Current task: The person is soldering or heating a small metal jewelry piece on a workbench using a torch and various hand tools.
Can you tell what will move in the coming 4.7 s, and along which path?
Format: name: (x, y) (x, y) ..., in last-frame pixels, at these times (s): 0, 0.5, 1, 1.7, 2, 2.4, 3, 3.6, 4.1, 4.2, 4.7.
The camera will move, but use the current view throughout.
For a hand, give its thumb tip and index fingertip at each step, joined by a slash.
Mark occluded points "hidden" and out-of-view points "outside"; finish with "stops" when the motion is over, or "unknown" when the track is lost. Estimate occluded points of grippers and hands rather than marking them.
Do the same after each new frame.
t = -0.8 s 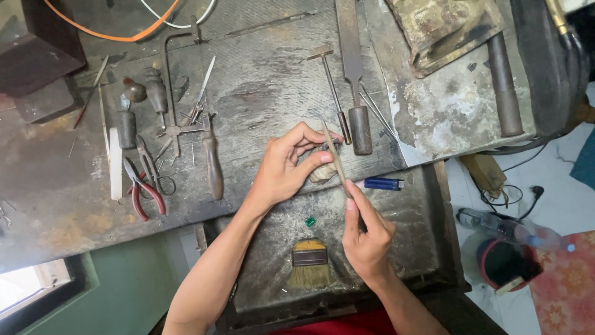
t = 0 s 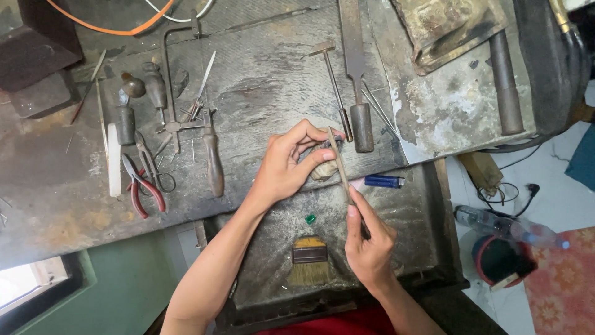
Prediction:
slim metal hand file: (343, 176) (343, 176) (341, 170) (337, 155) (334, 154) (339, 162) (331, 142) (343, 172) (346, 178) (347, 178) (342, 167)
right hand: (350, 210)/(354, 190) (349, 208)/(353, 189) (348, 205)/(352, 185) (349, 196)/(345, 175) (348, 197)/(345, 177) (348, 201)/(352, 181) (343, 188)/(347, 167) (354, 209)/(351, 188) (357, 214)/(354, 191) (357, 215)/(354, 194) (351, 207)/(357, 186)

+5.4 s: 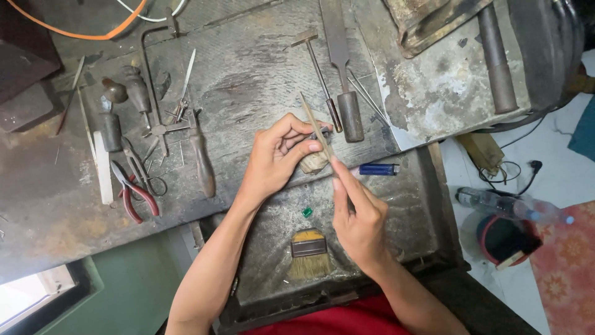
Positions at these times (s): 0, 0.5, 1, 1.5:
slim metal hand file: (322, 140) (326, 128) (319, 131) (328, 153)

